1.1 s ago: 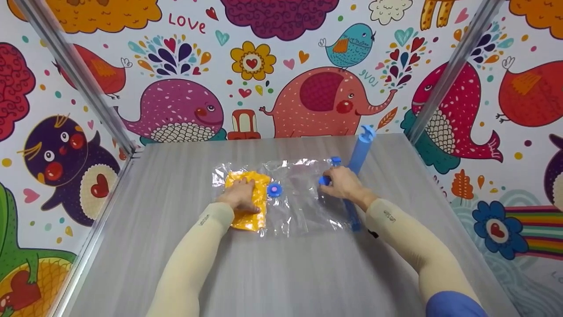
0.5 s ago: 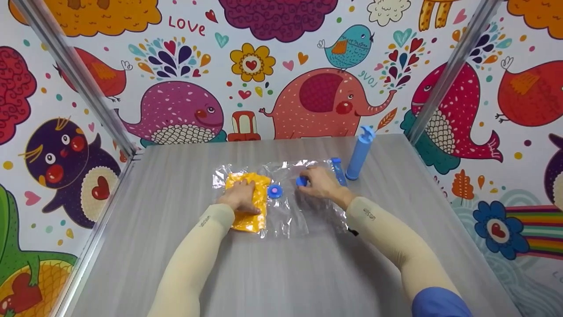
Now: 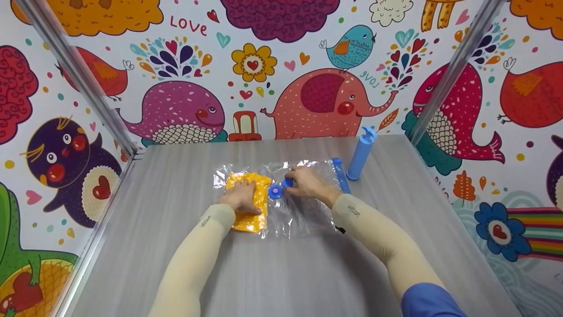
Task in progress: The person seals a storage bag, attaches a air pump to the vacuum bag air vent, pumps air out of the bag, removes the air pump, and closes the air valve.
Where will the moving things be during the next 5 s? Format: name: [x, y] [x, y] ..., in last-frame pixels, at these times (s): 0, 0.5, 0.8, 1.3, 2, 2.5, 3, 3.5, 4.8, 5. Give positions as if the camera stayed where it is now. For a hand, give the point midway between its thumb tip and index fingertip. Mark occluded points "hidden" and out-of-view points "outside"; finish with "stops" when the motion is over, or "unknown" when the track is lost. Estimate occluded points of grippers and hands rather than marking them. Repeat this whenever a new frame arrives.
small blue valve cap: [288, 183] [280, 186] [276, 187] stops
right hand: [286, 189] [278, 191] [274, 193] [273, 196] [277, 197] [274, 195] stops

